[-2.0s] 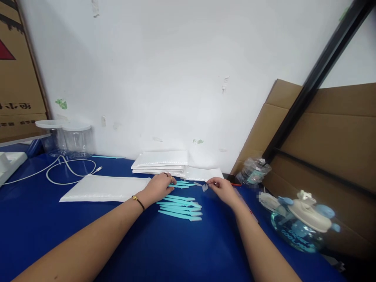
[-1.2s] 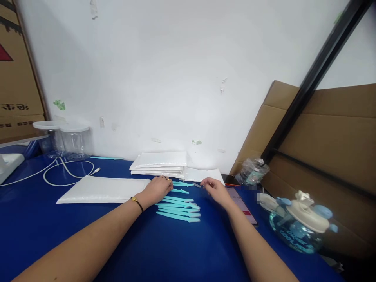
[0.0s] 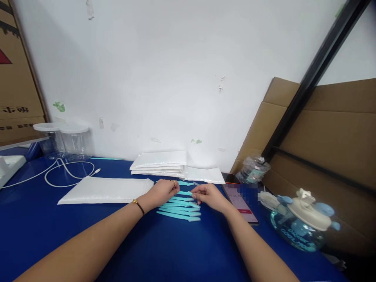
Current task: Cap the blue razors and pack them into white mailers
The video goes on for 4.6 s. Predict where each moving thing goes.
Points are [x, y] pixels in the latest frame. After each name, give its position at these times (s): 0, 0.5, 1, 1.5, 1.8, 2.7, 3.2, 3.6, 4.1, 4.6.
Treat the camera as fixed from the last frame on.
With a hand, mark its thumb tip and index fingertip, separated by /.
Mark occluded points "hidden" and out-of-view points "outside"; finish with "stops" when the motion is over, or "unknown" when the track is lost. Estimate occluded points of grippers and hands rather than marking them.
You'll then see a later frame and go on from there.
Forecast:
blue razor: hidden hidden hidden [183, 187] [183, 181] [186, 181] [185, 178] [186, 190] [181, 195] [181, 195]
blue razor: hidden [180, 181] [180, 181] [180, 181] [180, 181] [180, 181] [180, 181] [180, 181] [179, 187] [181, 189]
left hand: [178, 189]/[177, 194] [172, 186]/[172, 186] [172, 188]/[170, 190] [174, 182]/[172, 185] [174, 175]/[171, 181] [175, 177]/[173, 182] [174, 174]/[170, 181] [178, 186]/[175, 189] [169, 185]/[169, 187] [171, 188]/[171, 189]
right hand: [193, 195]/[191, 194] [217, 190]/[215, 190] [210, 194]/[210, 194] [205, 183]/[205, 182] [205, 183]/[205, 182] [201, 186]/[201, 184] [204, 184]/[203, 182] [200, 191]/[199, 191] [199, 187]/[199, 187] [195, 192]/[197, 193]

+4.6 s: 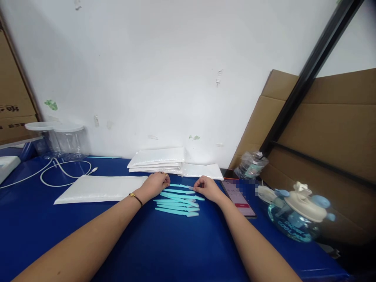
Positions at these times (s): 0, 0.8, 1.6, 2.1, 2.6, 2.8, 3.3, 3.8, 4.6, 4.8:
bunch of blue razors: [178, 203] [186, 203] [182, 206] [184, 206] [185, 199] [196, 192] [184, 202] [188, 210] [220, 204] [217, 204]
left hand: [169, 185]/[169, 186] [182, 215]/[184, 197] [178, 215]/[179, 204] [178, 214]/[179, 202] [178, 212]/[180, 200] [191, 202]/[191, 193] [190, 203]/[184, 186] [195, 231]/[201, 209] [139, 218]/[150, 171] [129, 214]/[141, 174]
right hand: [193, 188]/[195, 189] [195, 214]/[192, 199] unknown

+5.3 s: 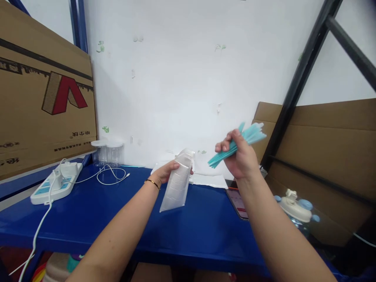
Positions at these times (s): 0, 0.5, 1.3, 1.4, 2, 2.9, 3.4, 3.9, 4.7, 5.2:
white bubble mailer: [177, 183] [183, 194] [186, 190] [182, 199] [218, 163] [211, 175] stops
white bubble mailer: [164, 168] [164, 168] [164, 168] [164, 168] [164, 168] [172, 163] [177, 169] [184, 178] [197, 166] [193, 157]
bunch of blue razors: [237, 143] [198, 157] hidden hidden hidden hidden hidden hidden hidden hidden
left hand: [179, 165]/[192, 166] [181, 171]/[199, 172] [185, 182]/[188, 177] [185, 181]/[189, 179] [191, 186]/[195, 196] [185, 181]/[188, 184] [169, 170]/[177, 169] [173, 171]/[172, 168] [202, 158]/[194, 152] [197, 148]/[189, 142]
right hand: [234, 131]/[229, 141] [187, 155]/[184, 158] [196, 159]/[192, 157] [197, 166]/[191, 160] [236, 158]/[236, 158] [192, 162]/[193, 166] [198, 167]/[197, 166] [203, 180]/[204, 179] [200, 185]/[198, 186] [207, 179]/[207, 185]

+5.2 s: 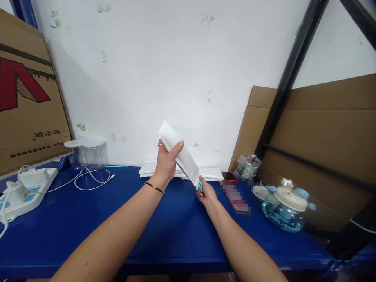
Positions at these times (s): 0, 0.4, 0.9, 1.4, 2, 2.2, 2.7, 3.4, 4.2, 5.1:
white bubble mailer: [179, 154] [147, 147] [122, 192] stops
bunch of blue razors: [200, 186] [190, 190] [182, 196] stops
left hand: [182, 143]/[174, 136] [153, 135]/[144, 126] [144, 205]/[151, 180] [182, 190]/[183, 188] [173, 183]/[174, 184] [178, 185]/[177, 184] [181, 189]/[178, 188] [179, 190]/[177, 190] [175, 185]/[174, 182] [176, 187]/[174, 182]
right hand: [199, 176]/[199, 181] [201, 178]/[204, 187] [192, 184]/[196, 192] [200, 185]/[199, 187] [199, 187]/[200, 188] [201, 189]/[201, 190] [196, 191]/[197, 194] [194, 194]/[195, 194] [201, 186]/[201, 186] [199, 185]/[199, 185]

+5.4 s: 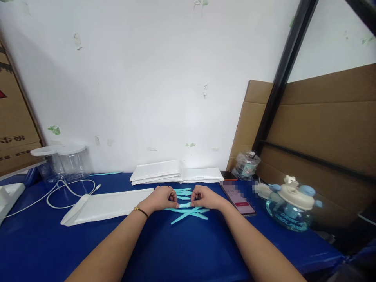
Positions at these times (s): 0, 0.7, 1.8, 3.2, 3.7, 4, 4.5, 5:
blue razor: hidden hidden hidden [190, 200] [188, 182] [186, 183] [187, 181] [189, 189]
left hand: [179, 207]/[175, 204] [180, 206]/[177, 203] [176, 193]/[174, 194] [184, 200]/[182, 202] [178, 183]/[176, 193] [177, 182]/[175, 189] [177, 182]/[174, 189] [181, 187]/[178, 193]
right hand: [191, 207]/[192, 203] [195, 207]/[196, 204] [202, 196]/[203, 194] [202, 207]/[202, 208] [203, 185]/[204, 187] [202, 184]/[200, 183] [202, 178]/[203, 181] [196, 184]/[197, 186]

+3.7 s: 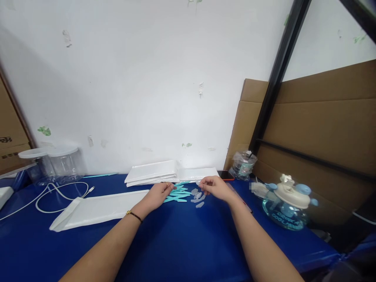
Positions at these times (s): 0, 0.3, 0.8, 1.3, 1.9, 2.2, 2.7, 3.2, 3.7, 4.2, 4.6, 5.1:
blue razor: [184, 183] [182, 184] [182, 182] [184, 190] [183, 187] [182, 186] [183, 189] [180, 217] stops
blue razor: hidden hidden hidden hidden hidden hidden hidden hidden [180, 194] [181, 194] [182, 196] [181, 212]
left hand: [174, 184]/[172, 194] [173, 183]/[171, 190] [172, 183]/[170, 190] [177, 188]/[173, 195] [173, 186]/[170, 193] [173, 186]/[170, 193] [175, 187]/[172, 194] [177, 208]/[177, 207] [169, 196]/[167, 197] [170, 197]/[169, 198] [172, 198]/[171, 199] [170, 198]/[172, 195]
right hand: [199, 186]/[200, 187] [197, 185]/[196, 184] [198, 179]/[199, 182] [192, 184]/[193, 187] [195, 182]/[196, 185] [196, 181]/[197, 184] [192, 184]/[193, 187] [203, 208]/[201, 204] [197, 196]/[197, 196] [194, 196]/[195, 196] [193, 197]/[193, 197] [200, 198]/[195, 197]

